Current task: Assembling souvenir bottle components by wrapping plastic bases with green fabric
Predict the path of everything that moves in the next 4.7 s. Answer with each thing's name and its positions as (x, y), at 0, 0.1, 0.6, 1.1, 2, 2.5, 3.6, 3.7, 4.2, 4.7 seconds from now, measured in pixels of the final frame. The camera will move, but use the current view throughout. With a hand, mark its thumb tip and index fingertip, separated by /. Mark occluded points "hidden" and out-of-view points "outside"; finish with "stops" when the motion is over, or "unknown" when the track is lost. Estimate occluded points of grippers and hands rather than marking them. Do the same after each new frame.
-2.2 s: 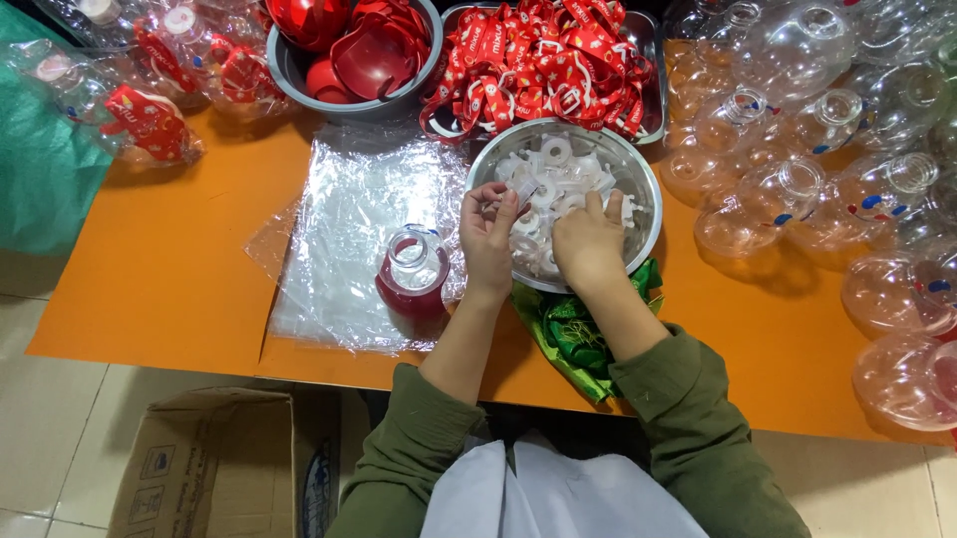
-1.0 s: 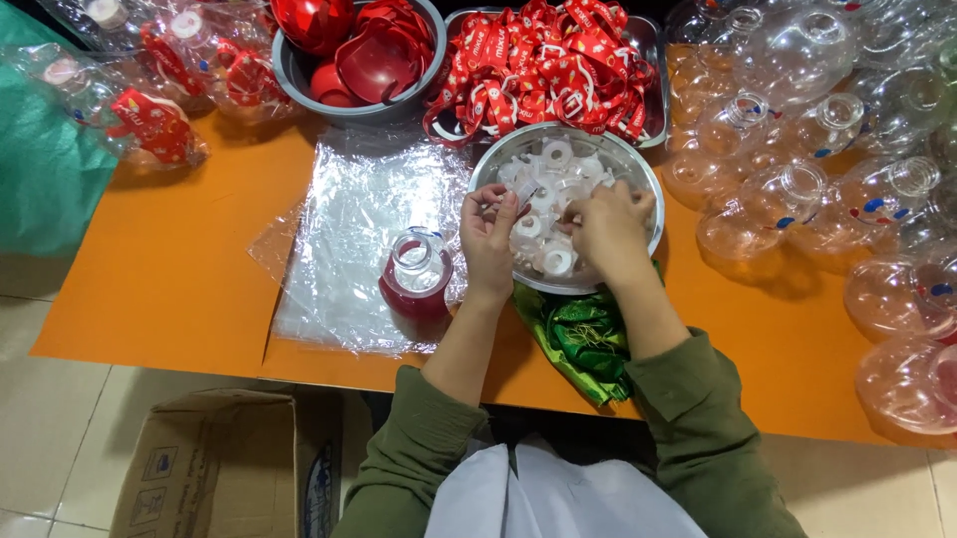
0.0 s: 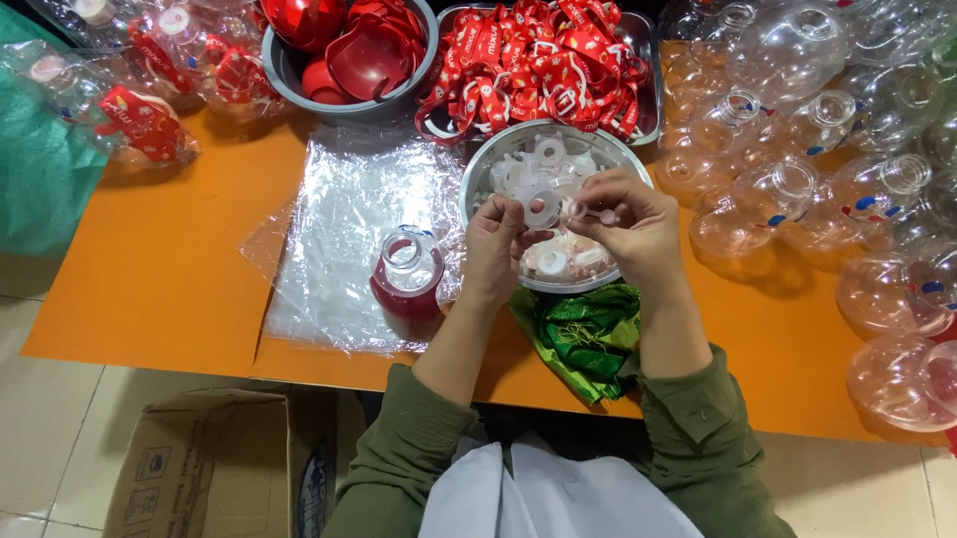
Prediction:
small pale pink plug: (595, 215) (599, 217) (594, 219) (585, 218) (570, 218) (572, 216) (556, 213) (559, 213) hidden hidden
left hand: (514, 202)/(519, 209) (515, 203)/(520, 210) (521, 203)/(529, 210) (533, 216)/(538, 212) (541, 225)/(539, 211) (544, 221)/(539, 205) (532, 208)/(533, 204) (536, 211)/(537, 205) (526, 208)/(525, 192) (536, 216)/(529, 192)
right hand: (560, 221)/(582, 204) (561, 223)/(571, 209) (561, 207)/(570, 200) (554, 210)/(549, 217) (544, 215)/(551, 201) (549, 218)/(552, 193) (542, 209)/(539, 193) (546, 210)/(543, 195) (549, 199)/(553, 190) (539, 205)/(543, 207)

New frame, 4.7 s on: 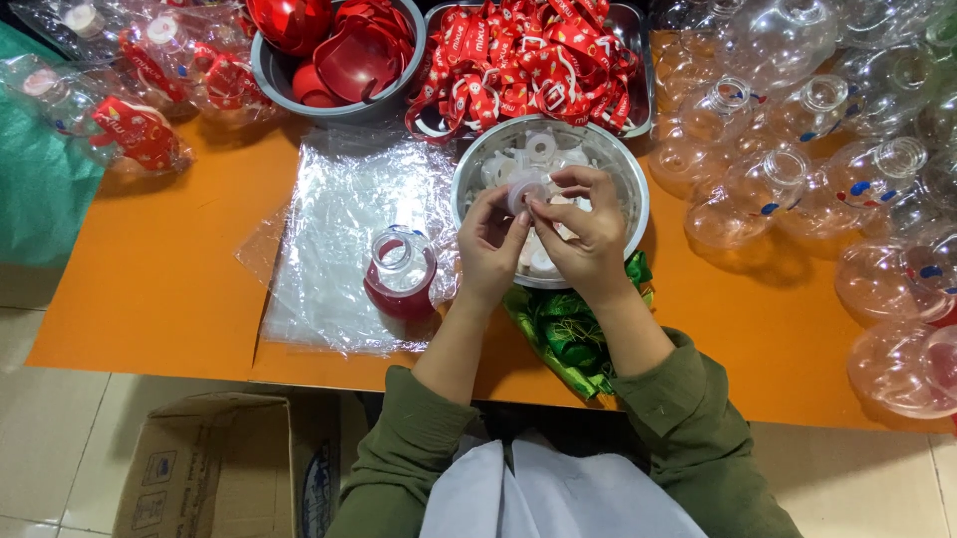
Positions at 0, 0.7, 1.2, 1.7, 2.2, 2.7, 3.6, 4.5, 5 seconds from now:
right hand: (528, 201)/(531, 202) (533, 212)/(549, 176) (536, 208)/(542, 181) (534, 208)/(536, 191) (528, 206)/(531, 187) (529, 203)/(532, 186) (534, 206)/(535, 186) (547, 196)/(538, 184) (540, 213)/(557, 212)

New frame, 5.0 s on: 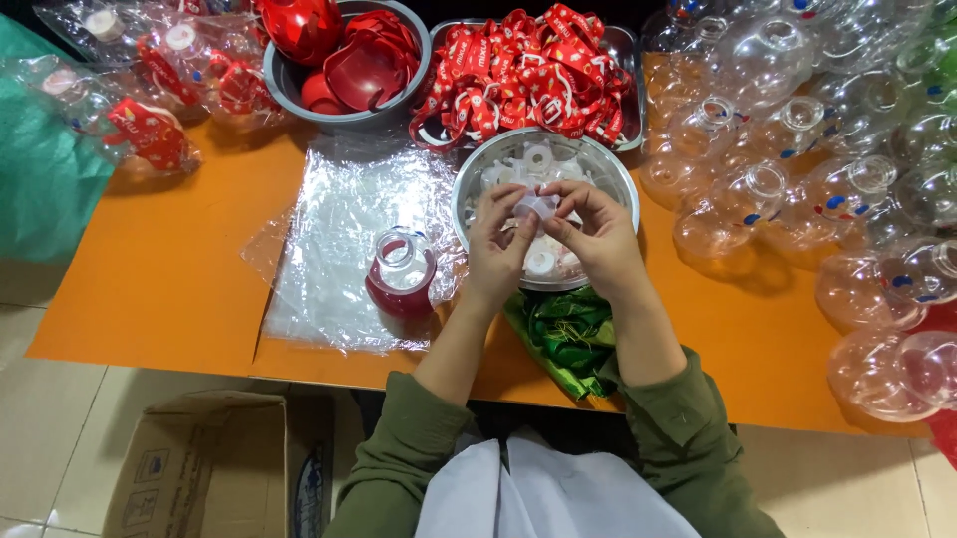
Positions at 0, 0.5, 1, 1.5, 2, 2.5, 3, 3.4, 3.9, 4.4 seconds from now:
clear bottle with red base: (401, 272) (401, 272) (409, 275) (488, 321) (532, 320) (530, 320) (533, 319) (526, 313) stops
translucent white bottle cap: (535, 208) (555, 255) (525, 272) (544, 286) (541, 306) (536, 309) (543, 305) (537, 297) (528, 290) (532, 290)
left hand: (535, 217)/(530, 190) (486, 281)/(486, 272) (439, 262)/(384, 248) (508, 326)/(480, 290) (538, 338)/(532, 287) (553, 331)/(531, 289) (557, 328)/(533, 288) (548, 323)/(527, 282) (546, 320)/(518, 276) (548, 316)/(517, 273)
right hand: (540, 218)/(556, 218) (534, 271)/(560, 214) (513, 290)/(531, 242) (533, 307)/(555, 251) (530, 325)/(531, 280) (539, 323)/(516, 291) (526, 326)/(529, 278) (540, 327)/(517, 266) (528, 310)/(517, 309) (530, 320)/(522, 260)

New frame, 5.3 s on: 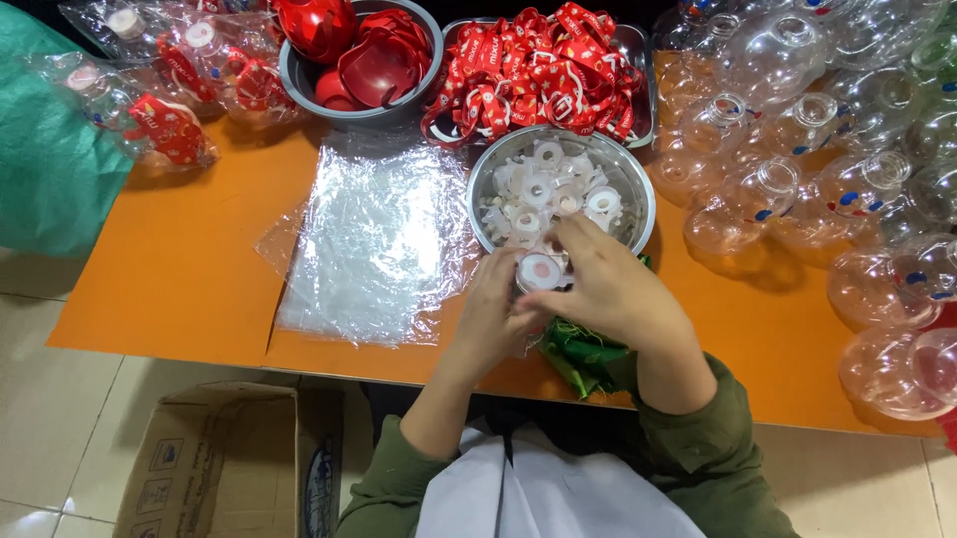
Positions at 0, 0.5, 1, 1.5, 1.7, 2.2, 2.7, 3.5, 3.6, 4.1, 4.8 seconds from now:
clear bottle with red base: (529, 296) (529, 294) (532, 298) (532, 297) (531, 298) (529, 295) (527, 296) (405, 242) (406, 243) (402, 253) (402, 253)
translucent white bottle cap: (540, 271) (542, 266) (542, 279) (542, 277) (542, 279) (537, 275) (536, 274) (537, 260) (537, 260) (533, 253) (563, 180)
left hand: (559, 304)/(536, 262) (553, 301)/(528, 262) (556, 308)/(536, 265) (560, 307)/(535, 271) (560, 307)/(537, 271) (559, 298)/(538, 265) (551, 302)/(535, 268) (413, 229)/(388, 211) (420, 233)/(387, 207) (392, 264)/(339, 234) (562, 188)/(557, 174)
right hand: (519, 299)/(545, 242) (529, 279)/(530, 224) (551, 300)/(516, 264) (561, 292)/(522, 269) (553, 295)/(518, 266) (539, 299)/(516, 250) (527, 292)/(531, 244) (533, 259)/(528, 219) (532, 260)/(529, 219) (518, 283)/(534, 218) (563, 193)/(582, 165)

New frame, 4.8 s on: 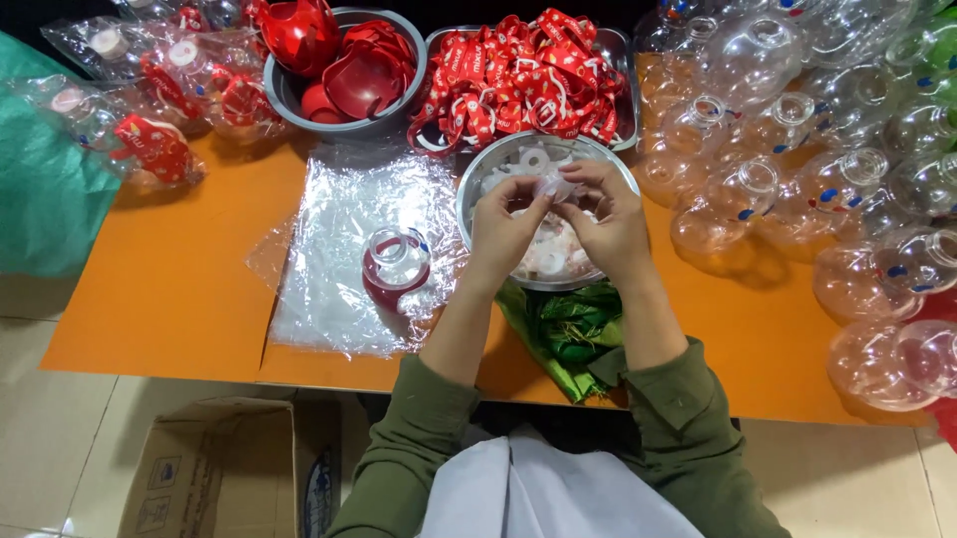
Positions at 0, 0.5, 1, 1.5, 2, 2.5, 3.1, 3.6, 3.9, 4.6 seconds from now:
translucent white bottle cap: (552, 188) (557, 202) (555, 202) (559, 207) (555, 205) (552, 205) (549, 208) (547, 200) (524, 208) hidden
left hand: (552, 196)/(546, 183) (551, 206)/(553, 191) (552, 208)/(556, 189) (552, 219)/(555, 199) (548, 216)/(550, 193) (546, 217)/(546, 193) (553, 213)/(546, 197) (548, 206)/(542, 182) (533, 212)/(525, 189) (561, 219)/(558, 208)
right hand: (553, 202)/(571, 174) (556, 209)/(566, 187) (552, 213)/(561, 181) (562, 211)/(561, 196) (564, 212)/(558, 192) (564, 216)/(554, 190) (565, 212)/(560, 194) (593, 189)/(602, 184) (637, 176)/(644, 169) (610, 208)/(584, 197)

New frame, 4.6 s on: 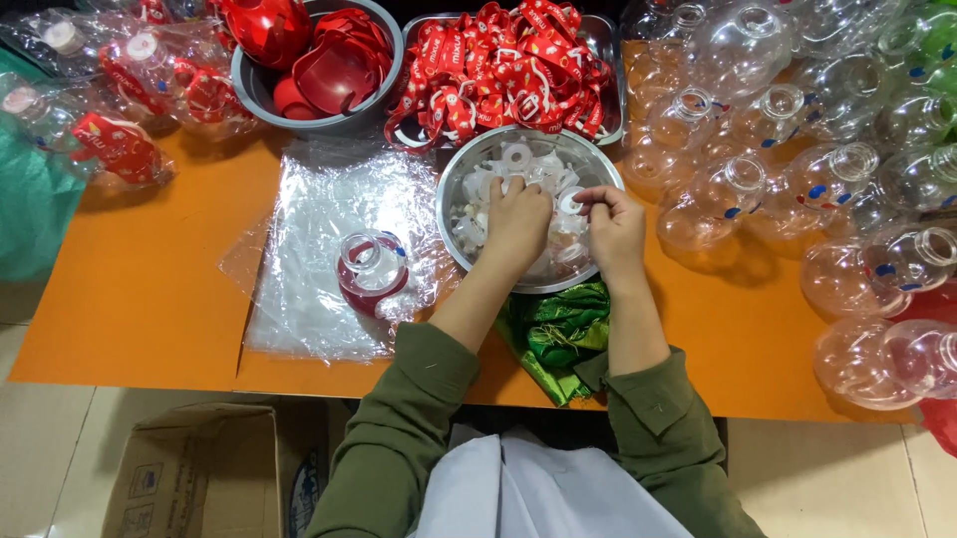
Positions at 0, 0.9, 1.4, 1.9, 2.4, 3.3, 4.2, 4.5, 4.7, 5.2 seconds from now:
white ring-shaped bottle cap: hidden hidden hidden (528, 198) (546, 213) (524, 204) (513, 184) (521, 186) (520, 192) (522, 213)
shiny green cloth: (558, 339) (558, 339) (558, 339) (558, 339) (558, 339) (558, 339) (558, 339) (560, 307) (550, 294) (549, 303)
left hand: (549, 218)/(546, 206) (545, 212)/(537, 197) (538, 225)/(542, 197) (547, 211)/(543, 182) (540, 192)/(549, 197) (546, 202)/(535, 195) (519, 183)/(521, 181) (504, 172)/(530, 186) (504, 178)/(532, 197) (520, 234)/(515, 193)
right hand: (598, 209)/(571, 197) (602, 206)/(574, 200) (605, 205)/(577, 197) (589, 203)/(571, 187) (571, 193)/(576, 232) (573, 207)/(573, 229) (585, 277)/(613, 307) (550, 212)/(570, 218) (565, 197)/(581, 196) (555, 203)/(566, 204)

